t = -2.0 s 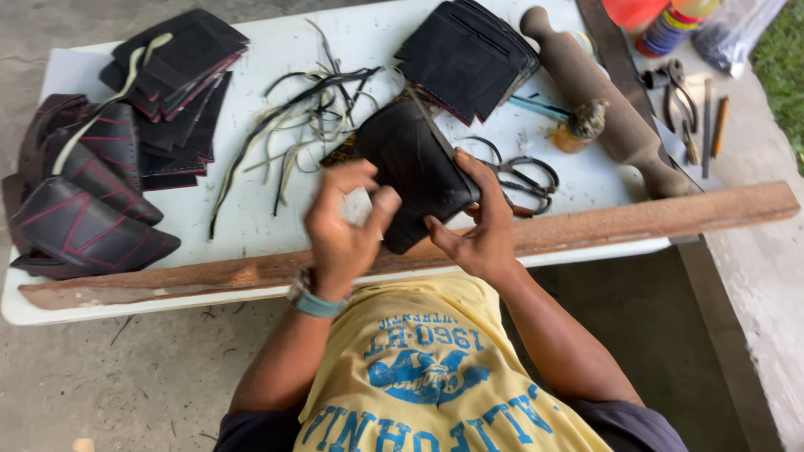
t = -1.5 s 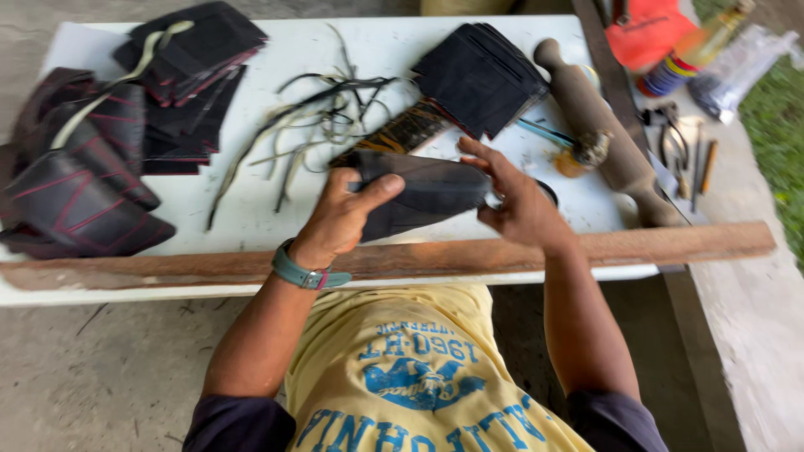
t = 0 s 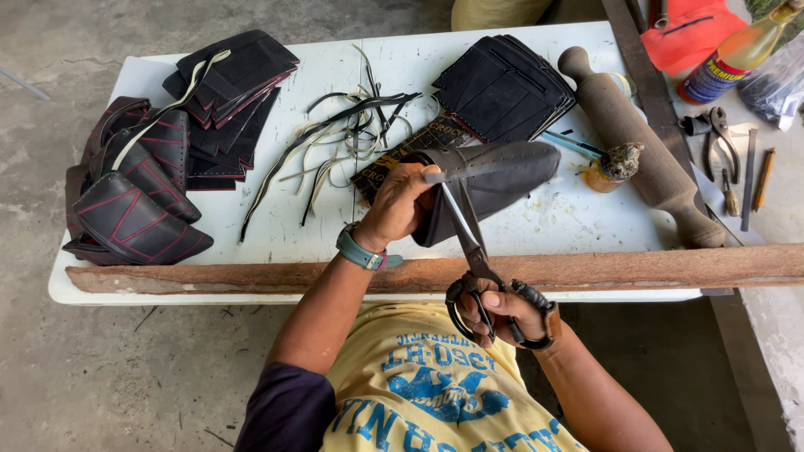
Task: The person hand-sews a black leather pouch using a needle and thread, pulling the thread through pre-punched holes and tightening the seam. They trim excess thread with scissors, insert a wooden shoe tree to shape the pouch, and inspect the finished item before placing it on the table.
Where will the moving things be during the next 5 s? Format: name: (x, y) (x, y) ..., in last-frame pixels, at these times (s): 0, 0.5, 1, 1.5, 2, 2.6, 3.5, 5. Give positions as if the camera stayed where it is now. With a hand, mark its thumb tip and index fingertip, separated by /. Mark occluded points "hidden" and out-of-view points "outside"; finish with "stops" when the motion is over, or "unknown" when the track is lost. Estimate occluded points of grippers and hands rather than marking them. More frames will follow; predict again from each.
black leather pouch with red lining: (484, 186) (477, 179) (468, 176) (435, 198) (478, 211) (458, 216) (459, 231) (458, 217)
black-handled scissors: (480, 266) (477, 261) (513, 256) (616, 202) (601, 203) stops
left hand: (427, 172)/(441, 185) (426, 181)/(441, 202) (429, 179)/(414, 207) (387, 177)/(403, 182) (451, 199)/(460, 195) (452, 243)/(482, 213) (477, 234)/(497, 228) (447, 260)/(479, 208)
right hand: (491, 294)/(479, 312) (486, 287)/(483, 308) (513, 286)/(511, 296) (636, 232)/(637, 215) (574, 191)/(580, 161) (553, 171)/(510, 176) (496, 191)/(488, 175) (556, 169)/(508, 155)

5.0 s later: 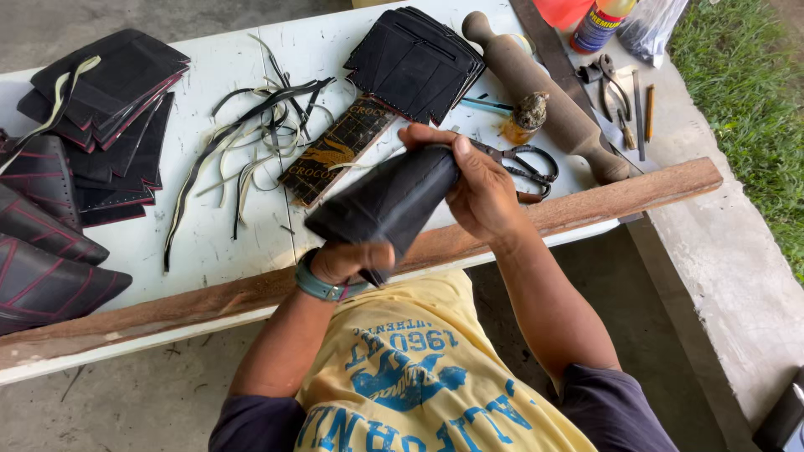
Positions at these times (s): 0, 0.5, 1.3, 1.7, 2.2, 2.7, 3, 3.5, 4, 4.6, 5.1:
black leather pouch with red lining: (387, 207) (385, 229) (396, 231) (375, 239) (342, 181) (363, 281) (364, 290) (369, 272) (369, 274) (373, 294) (379, 244)
left hand: (384, 254)/(408, 195) (417, 285)/(420, 190) (366, 211)/(430, 191) (379, 190)/(431, 166) (385, 240)/(385, 163) (374, 240)/(405, 218) (381, 241)/(411, 221) (373, 224)/(404, 206) (369, 218)/(403, 204) (317, 229)/(368, 231) (310, 219)/(297, 187)
right hand: (470, 140)/(423, 135) (452, 163)/(415, 141) (403, 181)/(391, 157) (386, 197)/(376, 168) (436, 204)/(428, 148) (473, 177)/(402, 170) (448, 178)/(395, 172) (452, 176)/(405, 165) (426, 200)/(400, 174) (440, 184)/(429, 169) (435, 226)/(421, 183)

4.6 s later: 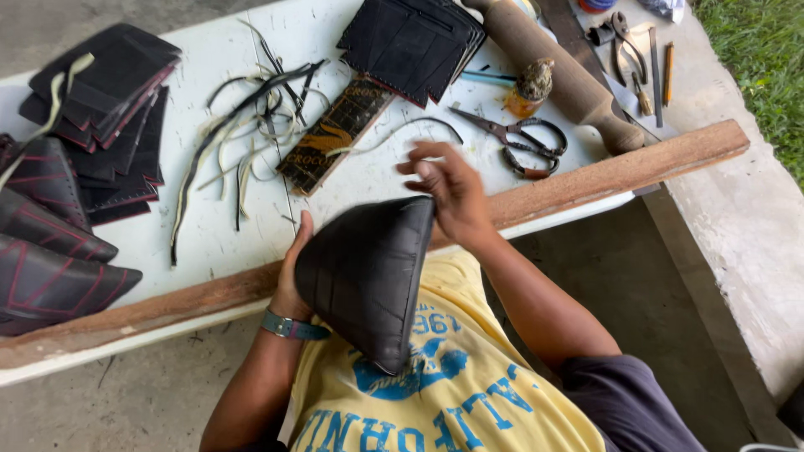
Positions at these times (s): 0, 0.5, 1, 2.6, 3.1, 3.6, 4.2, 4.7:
black leather pouch with red lining: (367, 276) (369, 226) (366, 212) (388, 208) (373, 189) (368, 192) (419, 240) (406, 247)
wooden rolling pin: (550, 65) (550, 65) (550, 65) hidden hidden (653, 20) (614, 94) (491, 210)
left hand: (305, 210)/(359, 211) (295, 201)/(281, 166) (344, 261)/(326, 198) (349, 225)/(336, 181) (329, 212)/(323, 173) (329, 191)/(315, 169) (393, 285)/(362, 217) (409, 281)/(373, 212)
right hand: (433, 159)/(422, 142) (428, 205)/(413, 159) (524, 18)/outside unknown

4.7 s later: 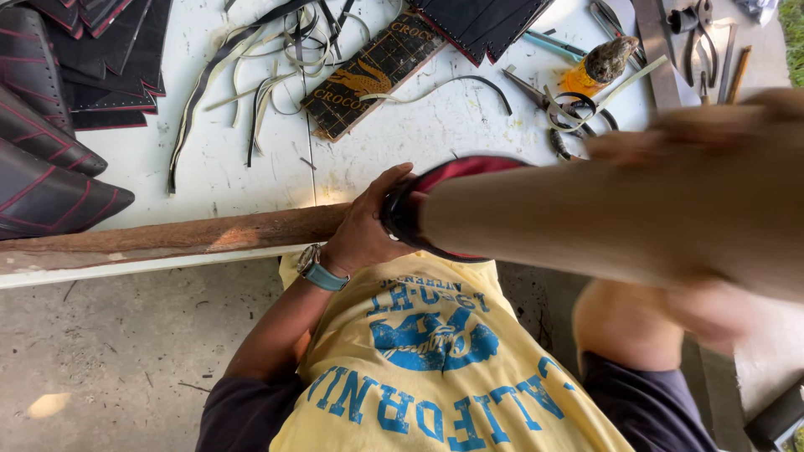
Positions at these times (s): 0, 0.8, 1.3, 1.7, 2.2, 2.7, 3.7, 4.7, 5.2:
black leather pouch with red lining: (433, 211) (442, 220) (458, 219) (490, 205) (542, 215) (491, 193) (468, 171) (476, 149) (482, 174)
wooden rolling pin: (628, 223) (598, 174) (650, 195) (749, 151) outside outside (746, 188) hidden outside
left hand: (427, 247)/(405, 166) (431, 243)/(418, 179) (428, 233)/(420, 182) (443, 224)/(441, 169) (446, 209)/(500, 155) (445, 219)/(452, 152) (444, 224)/(427, 143) (446, 203)/(430, 128) (445, 208)/(430, 135)
right hand: (688, 192)/(717, 78) (500, 226)/(643, 69) (541, 235)/(618, 105) (639, 206)/(799, 64) (713, 235)/outside (663, 202)/outside (546, 174)/(591, 60) (551, 138)/outside (574, 125)/(630, 2)

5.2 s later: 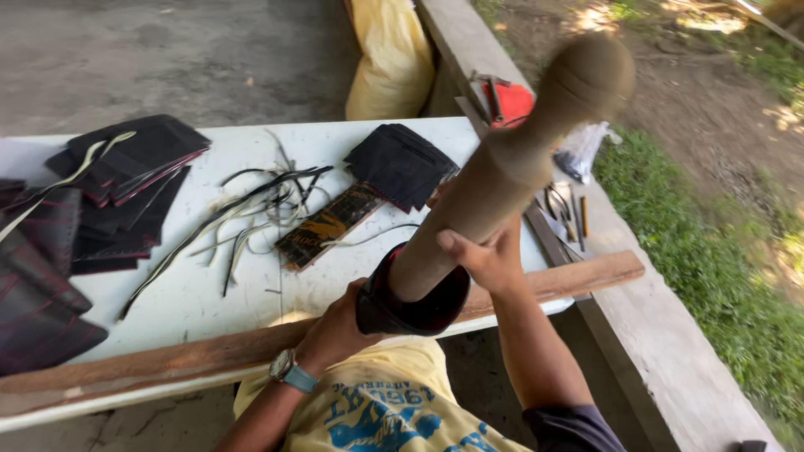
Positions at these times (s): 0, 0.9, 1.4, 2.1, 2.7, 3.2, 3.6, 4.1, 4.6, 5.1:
black leather pouch with red lining: (412, 295) (388, 270) (330, 227) (328, 208) (335, 215) (362, 235) (369, 206) (330, 233) (325, 321) (317, 316)
wooden rolling pin: (477, 207) (634, 143) (533, 190) (527, 198) (520, 200) stops
left hand: (390, 327)/(369, 274) (373, 314)/(354, 268) (309, 255)/(328, 256) (317, 247)/(341, 243) (315, 245)/(341, 248) (355, 263)/(367, 260) (352, 240)/(375, 243) (378, 291)/(384, 299) (354, 309)/(354, 295) (370, 296)/(367, 292)
right hand: (432, 233)/(443, 181) (583, 109)/(639, 41) (509, 198)/(511, 145) (512, 216)/(515, 178) (526, 154)/(546, 128) (364, 253)/(352, 182) (392, 302)/(427, 224) (374, 266)/(374, 234) (407, 260)/(363, 266) (379, 274)/(352, 268)

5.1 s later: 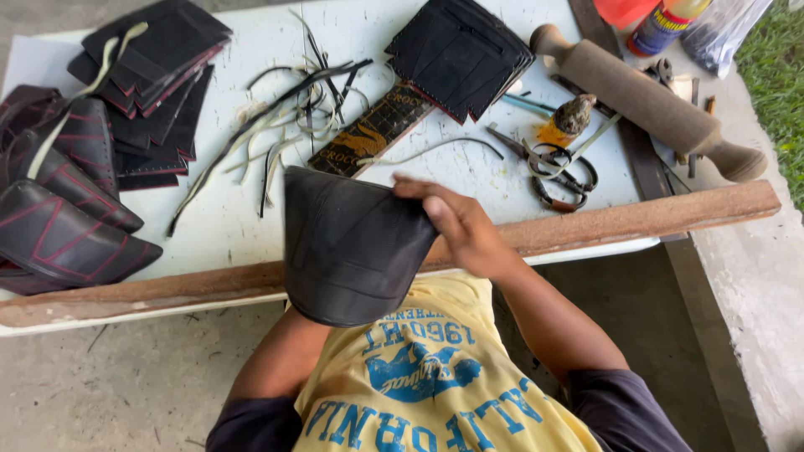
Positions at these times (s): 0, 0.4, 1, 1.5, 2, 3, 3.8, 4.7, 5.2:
black leather pouch with red lining: (354, 245) (374, 236) (392, 204) (407, 212) (399, 217) (427, 201) (406, 252) (398, 227) (387, 215)
left hand: (415, 228)/(412, 222) (430, 218)/(421, 211) (390, 198)/(417, 182) (423, 208)/(447, 197) (398, 216)/(423, 203) (421, 319)/(441, 234) (402, 293)/(445, 217) (431, 237)/(445, 211) (364, 177)/(441, 147)
right hand: (429, 201)/(399, 188) (443, 179)/(423, 148) (459, 146)/(443, 124) (456, 163)/(449, 123) (443, 184)/(429, 156) (447, 220)/(448, 129) (501, 176)/(435, 157) (452, 185)/(432, 164) (401, 210)/(400, 147)

